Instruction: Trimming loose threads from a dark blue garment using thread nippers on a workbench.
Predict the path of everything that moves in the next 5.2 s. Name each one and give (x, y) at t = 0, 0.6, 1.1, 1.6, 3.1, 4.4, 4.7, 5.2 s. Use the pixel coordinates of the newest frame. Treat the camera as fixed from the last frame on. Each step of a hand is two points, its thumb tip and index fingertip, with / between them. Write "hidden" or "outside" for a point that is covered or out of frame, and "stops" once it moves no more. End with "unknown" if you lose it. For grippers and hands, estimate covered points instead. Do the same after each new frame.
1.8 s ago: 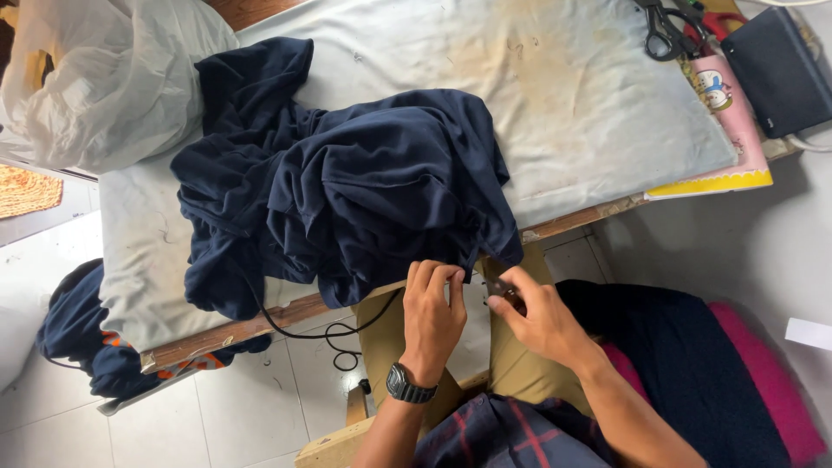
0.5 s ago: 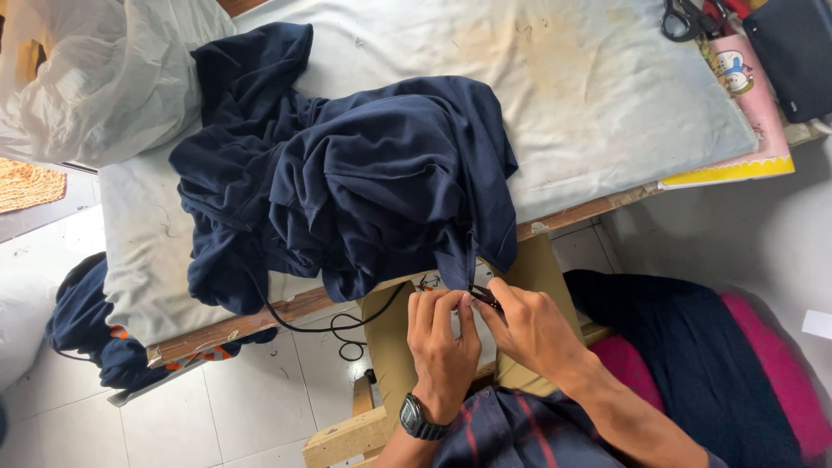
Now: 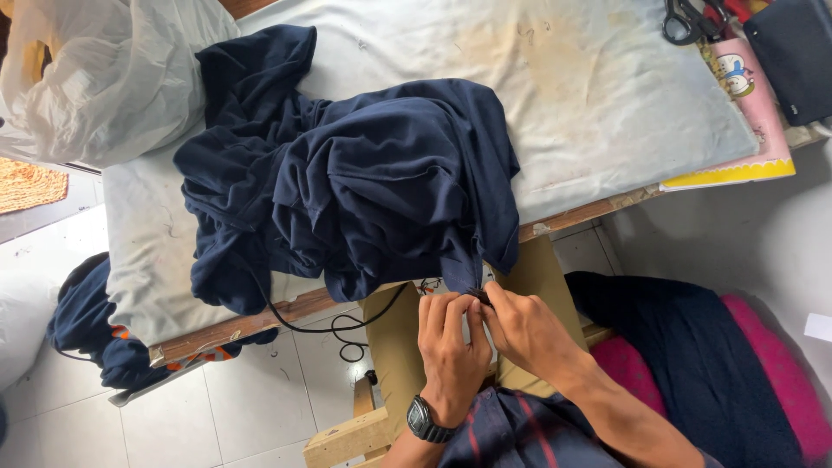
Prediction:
dark blue garment with drawstring: (356, 179) (356, 180) (356, 181) (371, 185) (375, 186) (347, 190) (359, 179) (369, 185)
thread nippers: (482, 295) (501, 280) (503, 276) (740, 232) hidden (502, 181) (529, 182) (497, 237)
left hand: (470, 302)/(474, 306) (496, 324)/(489, 340) (467, 317)/(461, 294) (380, 278)/(380, 271) (236, 247)/(231, 271) (354, 238)/(347, 267) (339, 162)/(342, 192) (336, 162)/(345, 195)
right hand: (483, 306)/(494, 314) (498, 288)/(508, 300) (475, 284)/(508, 291) (698, 231)/(697, 254) outside (488, 175)/(483, 176) (487, 166)/(508, 189) (458, 237)/(472, 230)

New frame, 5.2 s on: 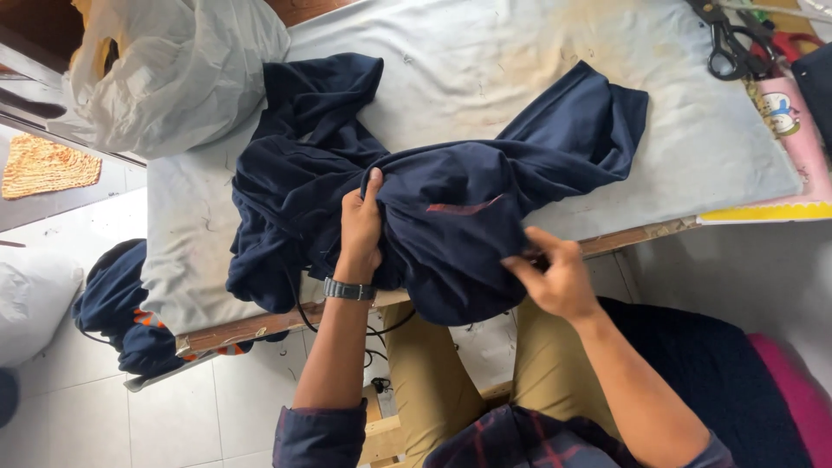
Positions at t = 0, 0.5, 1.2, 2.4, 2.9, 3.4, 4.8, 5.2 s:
dark blue garment with drawstring: (410, 195) (415, 198) (403, 198) (399, 196) (398, 193) (404, 195) (396, 213) (398, 215)
thread nippers: (536, 257) (792, 192) (734, 267) hidden hidden hidden hidden (556, 370)
dark blue garment: (709, 377) (709, 377) (709, 377) outside outside outside (831, 432) (831, 432)
left hand: (377, 170)/(382, 203) (271, 161)/(257, 215) (243, 201)/(253, 211) (246, 207)/(258, 207) (246, 206)/(256, 204) (269, 207)/(249, 214) (490, 305)/(479, 281) (491, 294)/(475, 325)
right hand: (496, 255)/(510, 249) (748, 179)/(766, 199) (714, 250)/(710, 246) outside (831, 406)/outside (763, 358)/(766, 346) (536, 317)/(523, 310) (521, 357)/(531, 324)

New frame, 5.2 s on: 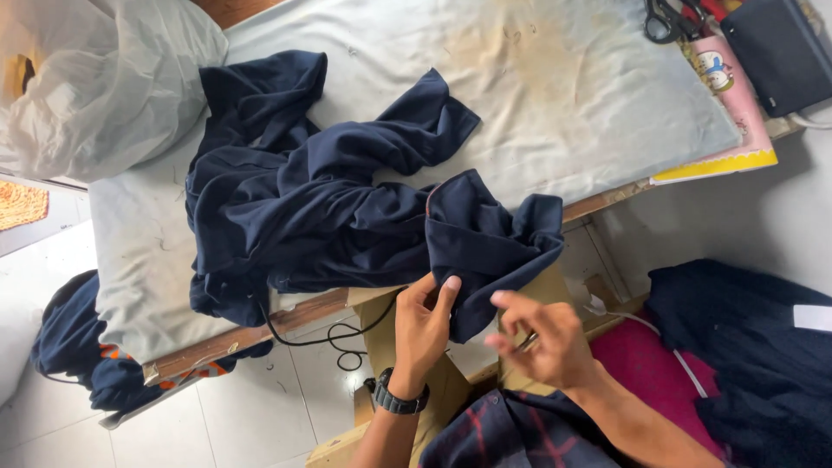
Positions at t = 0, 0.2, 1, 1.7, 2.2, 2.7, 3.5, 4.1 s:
dark blue garment with drawstring: (351, 208) (346, 210) (351, 208) (349, 211) (356, 211) (354, 215) (344, 219) (330, 222)
thread nippers: (525, 342) (570, 297) (569, 284) (678, 266) (694, 279) (563, 383) (488, 376) (561, 338)
left hand: (455, 276)/(443, 309) (426, 285)/(434, 310) (449, 316)/(431, 270) (423, 329)/(423, 333) (471, 325)/(471, 325) (462, 351)/(465, 337) (375, 315)/(396, 311) (327, 312)/(341, 305)
right hand: (490, 334)/(496, 300) (541, 272)/(551, 249) (536, 273)/(542, 264) (636, 246)/(659, 245) (638, 269)/(671, 280) (526, 396)/(519, 395) (440, 364)/(450, 341) (515, 314)/(510, 327)

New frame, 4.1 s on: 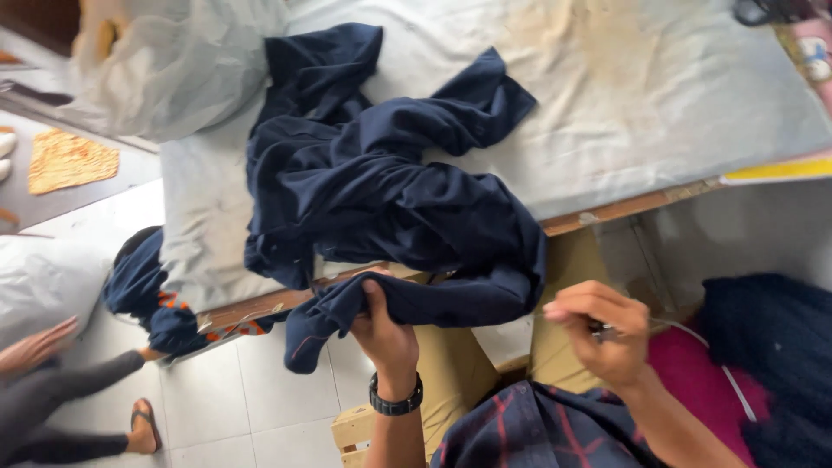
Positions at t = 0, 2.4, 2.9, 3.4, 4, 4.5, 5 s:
dark blue garment with drawstring: (377, 195) (376, 187) (382, 167) (382, 173) (377, 160) (374, 168) (360, 174)
thread nippers: (605, 333) hidden hidden hidden outside outside (669, 283)
dark blue garment: (774, 344) hidden hidden outside outside stops
left hand: (368, 282)/(380, 277) (341, 195)/(307, 196) (353, 173)/(329, 163) (340, 163)/(316, 173) (330, 161)/(310, 176) (330, 157)/(306, 164) (331, 104)/(271, 142)

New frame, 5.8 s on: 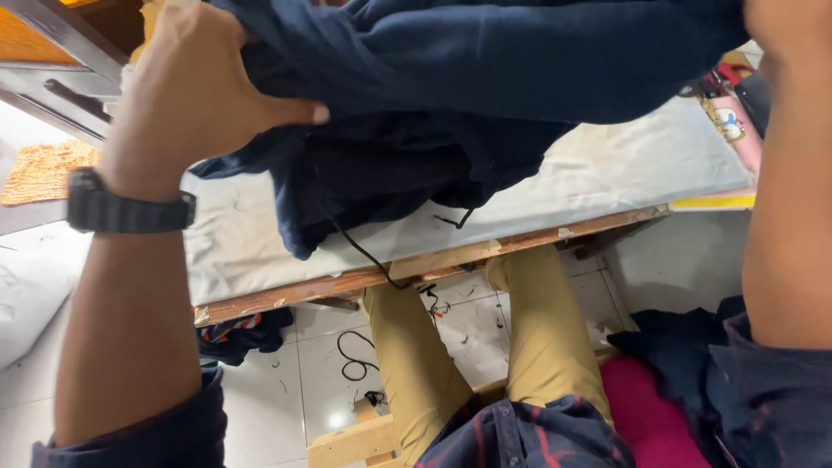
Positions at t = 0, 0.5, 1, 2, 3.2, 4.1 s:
dark blue garment with drawstring: (429, 91) (454, 128) (461, 131) (474, 132) (512, 167) (508, 156)
thread nippers: (630, 156) (632, 79) (506, 226) (505, 226) (729, 183) (487, 278)
left hand: (323, 117)/(222, 71) (378, 208)/(352, 199) (368, 229)/(365, 223) (445, 265)/(439, 275) (395, 290)/(400, 287) (458, 255)/(459, 247)
right hand: outside/(706, 2) (595, 97)/(599, 90) (479, 231)/(477, 224) (475, 232)/(465, 221) (701, 173)/(691, 171) (467, 277)/(480, 281)

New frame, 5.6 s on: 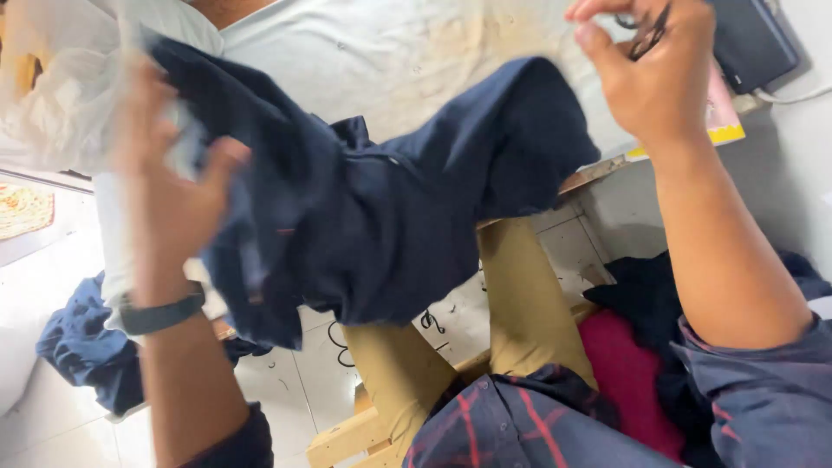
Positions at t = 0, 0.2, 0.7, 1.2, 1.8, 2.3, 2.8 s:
dark blue garment with drawstring: (383, 208) (388, 205) (384, 205) (364, 220) (378, 218) (393, 220) (386, 217)
thread nippers: (649, 34) (599, 120) (515, 204) (516, 233) (508, 235) (511, 231) (516, 235)
left hand: (230, 143)/(144, 84) (287, 222)/(236, 197) (273, 247)/(271, 234) (81, 347)/(76, 336) (331, 166)/(316, 156) (359, 127)/(358, 127) (328, 116)/(319, 128)
right hand: (582, 30)/(597, 18) (550, 121)/(553, 124) (488, 210)/(484, 192) (495, 225)/(490, 197) (483, 230)/(489, 199) (482, 230)/(490, 198) (476, 239)/(486, 211)

